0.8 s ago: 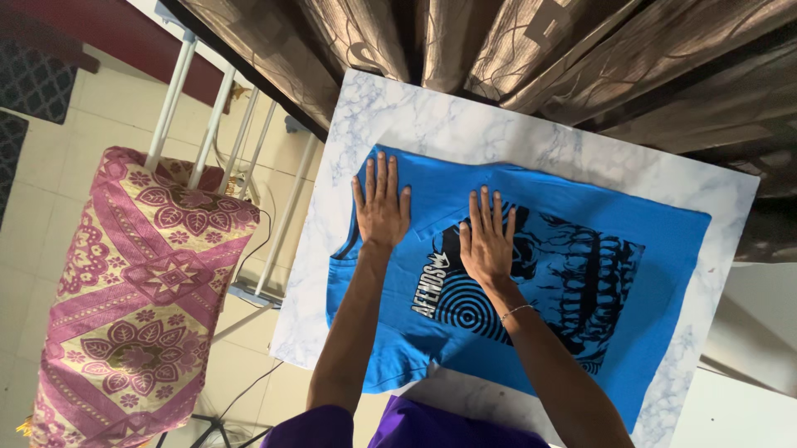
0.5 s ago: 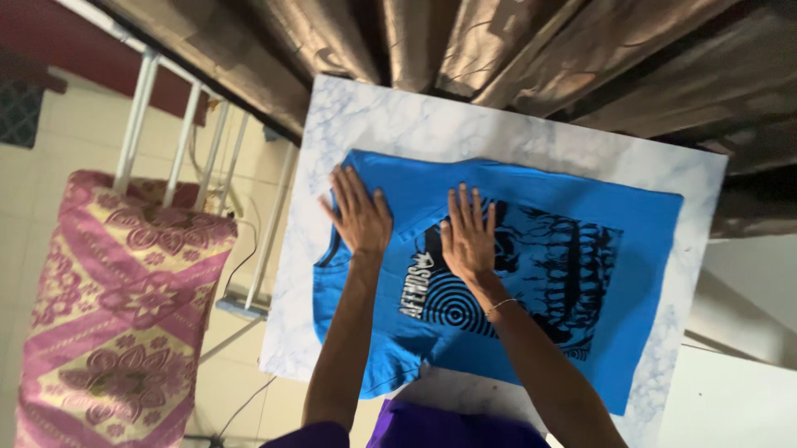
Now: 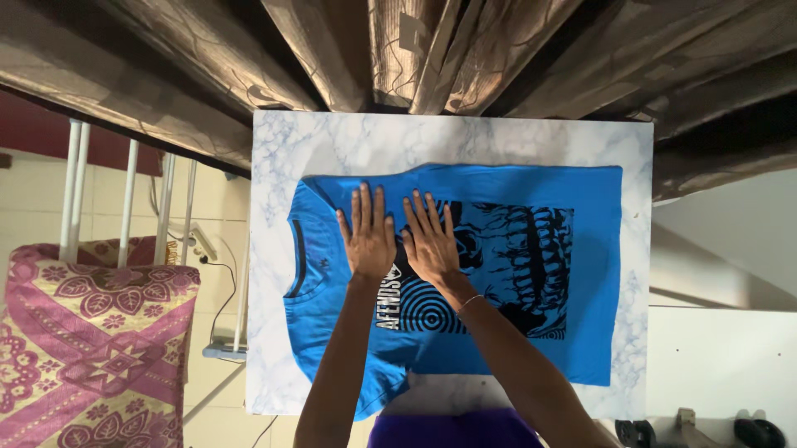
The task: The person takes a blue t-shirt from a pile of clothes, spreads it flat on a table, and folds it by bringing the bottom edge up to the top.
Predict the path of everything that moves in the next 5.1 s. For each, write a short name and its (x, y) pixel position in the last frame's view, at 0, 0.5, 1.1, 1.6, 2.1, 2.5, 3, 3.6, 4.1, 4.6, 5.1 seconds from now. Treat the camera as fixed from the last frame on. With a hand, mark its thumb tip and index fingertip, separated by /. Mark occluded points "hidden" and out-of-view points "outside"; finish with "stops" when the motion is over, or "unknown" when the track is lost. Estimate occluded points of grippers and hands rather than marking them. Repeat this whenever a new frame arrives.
left hand: (389, 218)/(377, 189) (363, 214)/(340, 189) (365, 214)/(343, 189) (369, 216)/(347, 192) (439, 282)/(426, 255) (440, 286)/(429, 259) (421, 297)/(406, 270) (335, 326)/(304, 311) (340, 355)/(311, 339) (361, 331)/(331, 316) (414, 231)/(399, 203)
right hand: (404, 232)/(406, 200) (414, 226)/(426, 193) (514, 207)/(528, 177) (585, 203)/(608, 176) (461, 290)/(466, 259) (528, 293)/(543, 265) (559, 299)/(578, 273) (559, 305)/(579, 278) (559, 310)/(578, 285) (551, 313)/(573, 286) (518, 262)/(526, 231)

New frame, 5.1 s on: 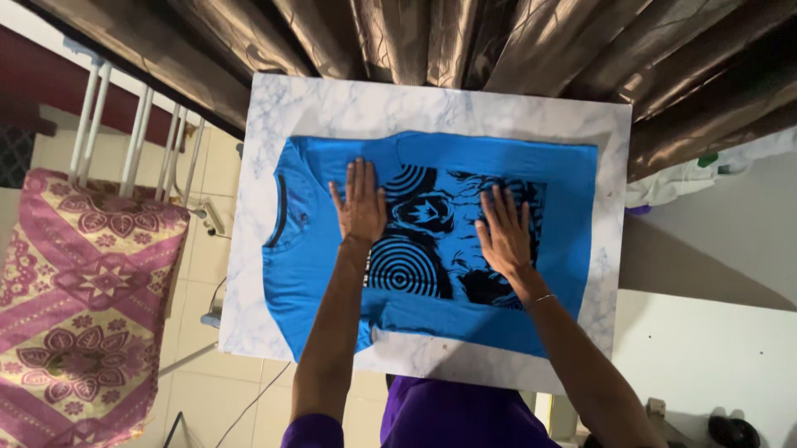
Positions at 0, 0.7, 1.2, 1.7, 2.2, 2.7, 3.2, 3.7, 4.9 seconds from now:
blue t-shirt with black skull print: (426, 240) (426, 240) (436, 217) (435, 225) (424, 246) (418, 258) (420, 260) (428, 266) (415, 261)
left hand: (382, 190)/(369, 162) (308, 137)/(307, 115) (313, 129)/(308, 122) (297, 135)/(301, 136) (283, 195)/(285, 188) (280, 225)/(281, 217) (288, 220)/(273, 219) (285, 186)/(279, 195) (406, 224)/(402, 197)
right hand: (479, 222)/(486, 192) (572, 130)/(577, 111) (584, 136)/(593, 126) (600, 158)/(598, 154) (599, 225)/(591, 223) (582, 260)/(590, 252) (573, 260)/(578, 255) (582, 222)/(584, 225) (437, 233)/(442, 206)

